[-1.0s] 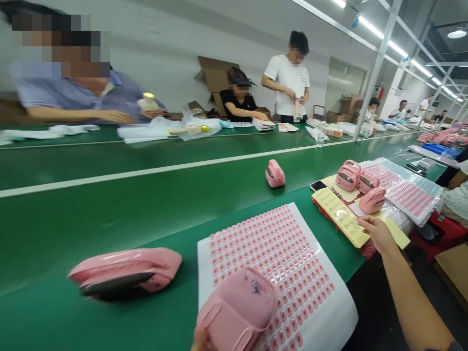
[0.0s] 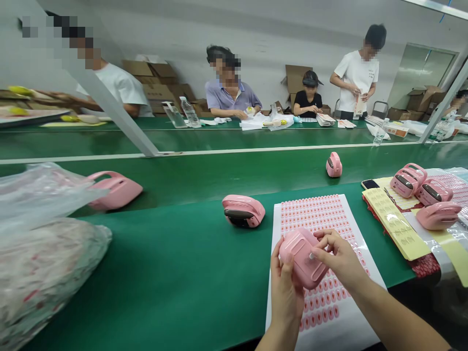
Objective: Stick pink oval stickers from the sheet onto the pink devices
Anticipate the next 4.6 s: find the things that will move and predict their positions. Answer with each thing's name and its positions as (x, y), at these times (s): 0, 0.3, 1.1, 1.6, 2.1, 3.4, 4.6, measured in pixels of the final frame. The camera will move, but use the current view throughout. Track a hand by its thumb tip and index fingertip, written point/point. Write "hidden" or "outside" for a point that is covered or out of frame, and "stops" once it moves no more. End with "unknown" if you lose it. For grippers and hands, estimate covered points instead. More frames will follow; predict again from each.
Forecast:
pink handled device with cartoon print: (303, 257) (301, 257) (288, 255) (292, 260) (294, 261) (286, 267) (298, 284)
left hand: (287, 249)/(284, 238) (284, 249)/(282, 240) (273, 251)/(280, 236) (272, 260)/(286, 239) (273, 266)/(289, 243) (268, 267)/(280, 246) (297, 313)/(274, 260)
right hand: (309, 252)/(314, 256) (309, 251)/(310, 256) (344, 316)/(331, 299) (327, 255)/(337, 236) (312, 251)/(322, 236) (327, 265)/(332, 238) (339, 278)/(342, 247)

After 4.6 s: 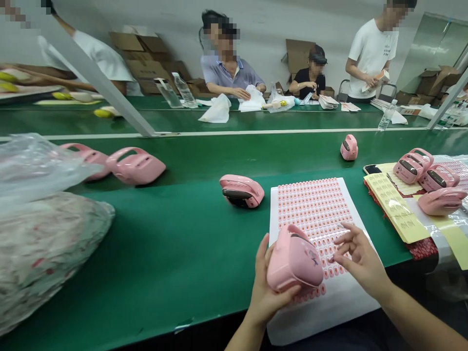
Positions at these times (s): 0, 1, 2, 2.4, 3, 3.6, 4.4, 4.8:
pink handled device with cartoon print: (294, 261) (305, 276) (302, 276) (303, 275) (303, 276) (306, 278) (304, 281) (303, 282)
left hand: (293, 287)/(271, 239) (303, 303)/(299, 253) (302, 302)/(299, 256) (305, 302)/(301, 258) (302, 302)/(298, 256) (302, 306)/(300, 259) (304, 308)/(300, 266) (306, 311)/(297, 262)
right hand: (335, 258)/(339, 228) (314, 263)/(308, 230) (314, 262)/(322, 224) (315, 263)/(318, 231) (314, 267)/(306, 236) (313, 258)/(290, 218) (308, 257)/(283, 229) (318, 277)/(290, 249)

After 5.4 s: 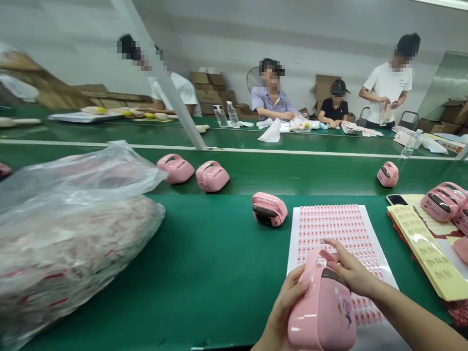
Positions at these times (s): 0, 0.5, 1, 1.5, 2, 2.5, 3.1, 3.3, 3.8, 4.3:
pink handled device with cartoon print: (322, 307) (336, 183) (346, 182) stops
pink handled device with cartoon print: (212, 176) (212, 176) (211, 176) (209, 167) (248, 226) (264, 255) (292, 270) (297, 276) (302, 278) (301, 280)
left hand: outside/(308, 287) (217, 206)/(211, 207) (210, 172)/(210, 173) (214, 175)/(205, 179) (241, 236)/(241, 243) (252, 275)/(254, 273) (287, 291)/(285, 287) (289, 294)/(291, 290) (290, 296)/(297, 289) (288, 299)/(292, 293)
right hand: (326, 261)/(321, 241) (338, 180)/(349, 168) (356, 216)/(367, 204) unknown

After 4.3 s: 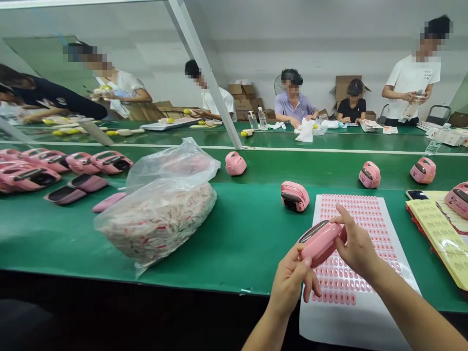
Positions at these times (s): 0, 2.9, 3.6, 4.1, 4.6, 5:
pink handled device with cartoon print: (320, 243) (331, 237) (328, 244) (326, 244) (318, 242) (315, 243)
left hand: (310, 254)/(313, 254) (317, 229)/(317, 223) (317, 234)/(313, 226) (316, 234)/(312, 228) (297, 236)/(305, 224) (289, 240)/(305, 228)
right hand: (340, 234)/(337, 207) (453, 242)/(449, 250) (334, 241)/(336, 249) (333, 241)/(334, 246) (363, 281)/(358, 262) (360, 302)/(350, 276)

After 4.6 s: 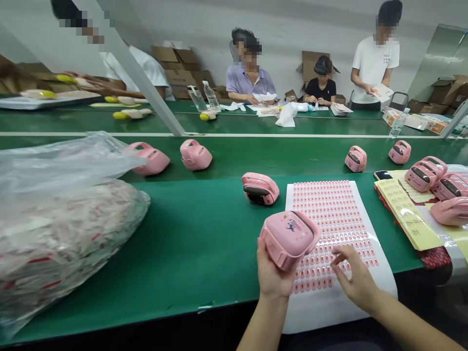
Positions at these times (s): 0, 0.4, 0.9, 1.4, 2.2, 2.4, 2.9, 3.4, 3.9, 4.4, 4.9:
pink handled device with cartoon print: (288, 239) (284, 241) (283, 244) (290, 245) (291, 248) (290, 249) (291, 251) (282, 251) (306, 272) (309, 278) (310, 279)
left hand: (264, 236)/(274, 221) (255, 241)/(274, 225) (257, 250)/(276, 230) (266, 248)/(286, 228) (276, 248)/(295, 229) (277, 248)/(295, 231) (280, 248)/(294, 233) (256, 256)/(269, 237) (309, 303)/(291, 256) (304, 313)/(292, 269) (307, 312)/(294, 268)
right hand: (338, 267)/(332, 251) (335, 285)/(324, 265) (317, 253)/(326, 222) (309, 241)/(320, 219) (316, 258)/(317, 244) (317, 264)/(311, 245) (320, 263)/(311, 244) (331, 288)/(321, 269) (334, 250)/(336, 219) (315, 263)/(316, 228) (321, 260)/(321, 235)

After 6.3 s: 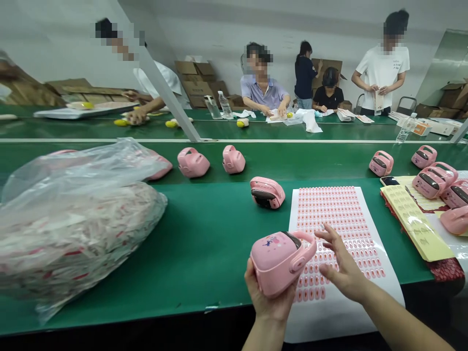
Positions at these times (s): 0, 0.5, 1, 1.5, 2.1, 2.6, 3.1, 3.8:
pink handled device with cartoon print: (282, 261) (292, 263) (311, 220) (328, 166) (333, 164) stops
pink handled device with cartoon print: (233, 160) (233, 160) (233, 160) (233, 160) (226, 146) hidden hidden (305, 258)
pink handled device with dark panel: (268, 193) (268, 193) (268, 193) (268, 193) (268, 193) (263, 192) (294, 197) (298, 199)
left hand: (257, 257)/(270, 244) (269, 259)/(282, 244) (263, 238)/(265, 225) (222, 161)/(223, 161) (217, 144)/(223, 149) unknown
right hand: (319, 267)/(322, 224) (313, 259)/(314, 225) (318, 200)/(327, 181) (326, 161)/(341, 151) (324, 182)/(338, 172) (272, 191)/(272, 170) (306, 195)/(307, 173) (324, 238)/(335, 201)

